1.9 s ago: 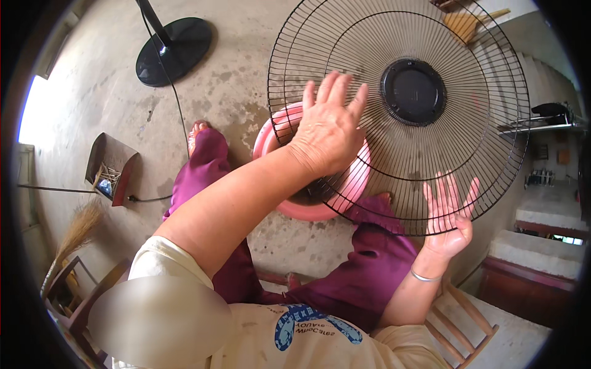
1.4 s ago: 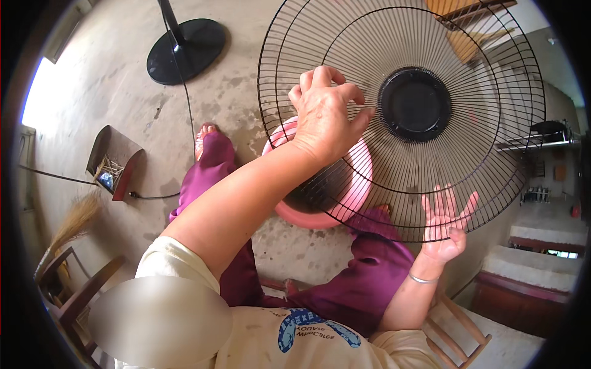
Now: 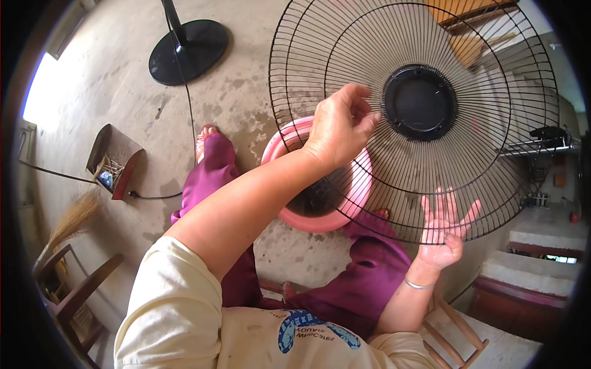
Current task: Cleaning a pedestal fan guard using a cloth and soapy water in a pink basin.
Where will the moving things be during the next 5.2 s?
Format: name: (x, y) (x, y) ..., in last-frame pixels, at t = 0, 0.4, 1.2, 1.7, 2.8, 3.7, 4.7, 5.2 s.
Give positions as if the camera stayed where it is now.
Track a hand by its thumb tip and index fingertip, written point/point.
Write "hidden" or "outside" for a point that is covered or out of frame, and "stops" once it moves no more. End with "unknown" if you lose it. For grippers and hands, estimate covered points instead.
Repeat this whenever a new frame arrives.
black wire fan guard: (418, 103) (394, 101) (345, 115) hidden (362, 132) (368, 142) (337, 122) (350, 122)
left hand: (374, 117)/(365, 95) (395, 108)/(372, 90) (328, 84)/(367, 91) unknown
right hand: (451, 238)/(477, 197) (426, 238)/(457, 195) (397, 195)/(406, 166) (352, 171)/(359, 164) (346, 176)/(385, 131) (352, 200)/(367, 163) (440, 165)/(432, 167) (433, 164)/(424, 169)

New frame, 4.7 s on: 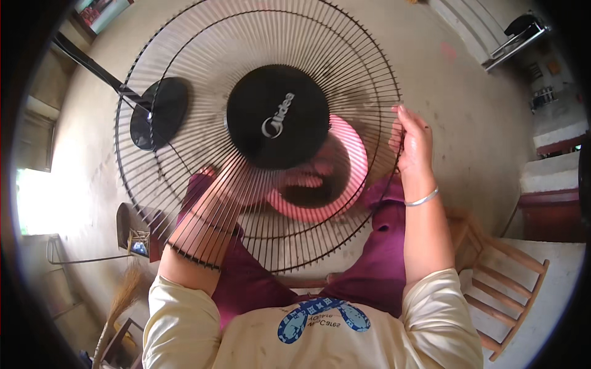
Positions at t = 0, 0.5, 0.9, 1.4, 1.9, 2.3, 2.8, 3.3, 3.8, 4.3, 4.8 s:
black wire fan guard: (275, 118) (291, 112) (310, 112) (353, 59) (356, 39) (358, 45) (343, 48) (344, 49) (339, 58) (312, 58) (292, 73)
left hand: (275, 109)/(335, 131) (253, 123)/(319, 152) (242, 128)/(311, 163) (228, 104)/(296, 102) (232, 103)/(250, 82) (251, 96)/(240, 93) (344, 172)/(319, 115) (322, 165)/(320, 103) (334, 177)/(320, 114) (313, 133)/(287, 103) (308, 120)/(273, 71)
right hand: (402, 105)/(397, 112) (400, 108)/(395, 117) (419, 110)/(412, 116) (437, 111)/(430, 115) (472, 123)/(450, 97) (453, 158)/(441, 102) (442, 150)/(426, 97) (431, 144)/(418, 90) (417, 141)/(404, 93) (387, 153)/(377, 107) (372, 163)/(364, 120)

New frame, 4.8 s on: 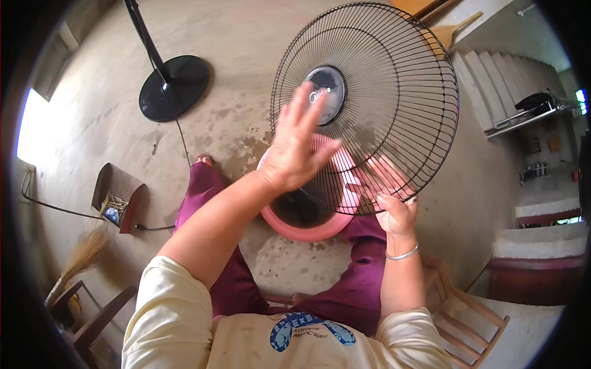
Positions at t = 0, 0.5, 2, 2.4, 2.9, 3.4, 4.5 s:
black wire fan guard: (334, 98) (307, 103) (311, 117) (326, 99) (376, 120) hidden (347, 109)
left hand: (337, 145)/(323, 91) (361, 175)/(366, 121) (195, 70)/(263, 93) (232, 127)/(260, 88) (223, 109)/(271, 76) (336, 157)/(331, 110) (357, 133)/(346, 121)
right hand: (381, 198)/(383, 159) (370, 204)/(367, 161) (358, 197)/(343, 180) (355, 215)/(346, 185) (465, 212)/(440, 168) unknown

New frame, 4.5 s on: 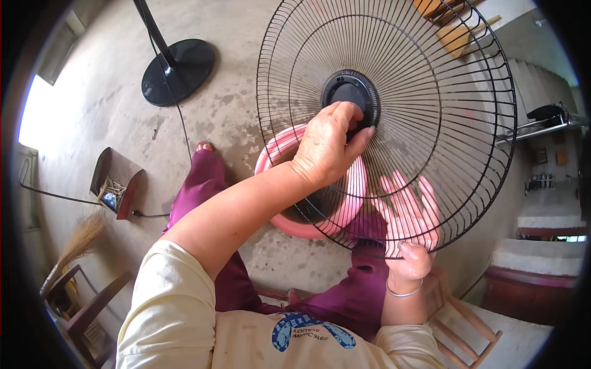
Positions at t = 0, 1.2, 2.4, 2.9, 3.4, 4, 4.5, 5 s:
black wire fan guard: (358, 105) (338, 106) (343, 107) (338, 102) (356, 109) (332, 107) (347, 99) (349, 103)
left hand: (367, 132)/(356, 118) (369, 152)/(375, 106) (386, 179)/(374, 109) (382, 167)/(358, 100) (391, 175)/(380, 112) (373, 177)/(361, 108) (383, 164)/(371, 94) (388, 175)/(386, 99)
right hand: (409, 246)/(426, 183) (408, 236)/(412, 172) (405, 235)/(410, 171) (401, 232)/(411, 172) (413, 214)/(405, 188) (389, 234)/(398, 175) (408, 238)/(418, 173) (411, 234)/(418, 171)

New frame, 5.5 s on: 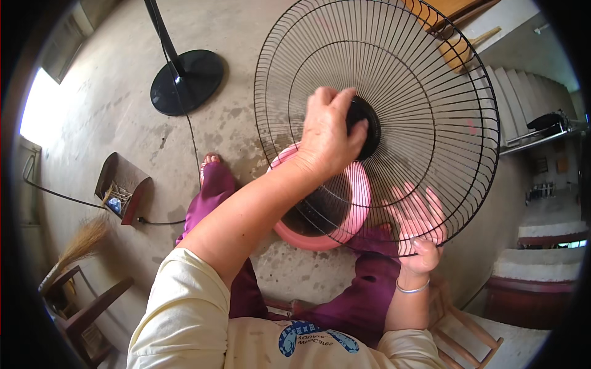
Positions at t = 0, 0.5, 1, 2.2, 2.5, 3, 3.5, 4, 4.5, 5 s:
left hand: (358, 121)/(354, 92) (372, 140)/(368, 111) (368, 139)/(371, 111) (387, 186)/(372, 124) (392, 191)/(384, 125) (387, 184)/(372, 119) (392, 202)/(381, 138) (370, 158)/(375, 122) (366, 157)/(383, 118) (360, 156)/(375, 112)

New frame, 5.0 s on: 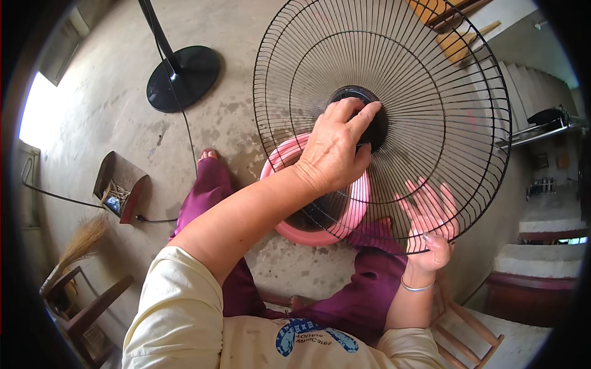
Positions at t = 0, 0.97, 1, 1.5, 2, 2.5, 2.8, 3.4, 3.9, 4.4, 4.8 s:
black wire fan guard: (363, 118) (360, 123) (360, 123) (352, 124) stops
left hand: (361, 147)/(376, 101) (370, 183)/(384, 134) (372, 184)/(385, 134) (384, 173)/(372, 128) (385, 179)/(372, 115) (393, 190)/(382, 123) (391, 190)/(380, 124) (392, 185)/(377, 125) (375, 182)/(381, 122) (375, 183)/(386, 126) (365, 184)/(373, 126)
right hand: (431, 240)/(443, 187) (426, 235)/(434, 184) (425, 235)/(434, 184) (423, 235)/(431, 183) (419, 234)/(428, 182) stops

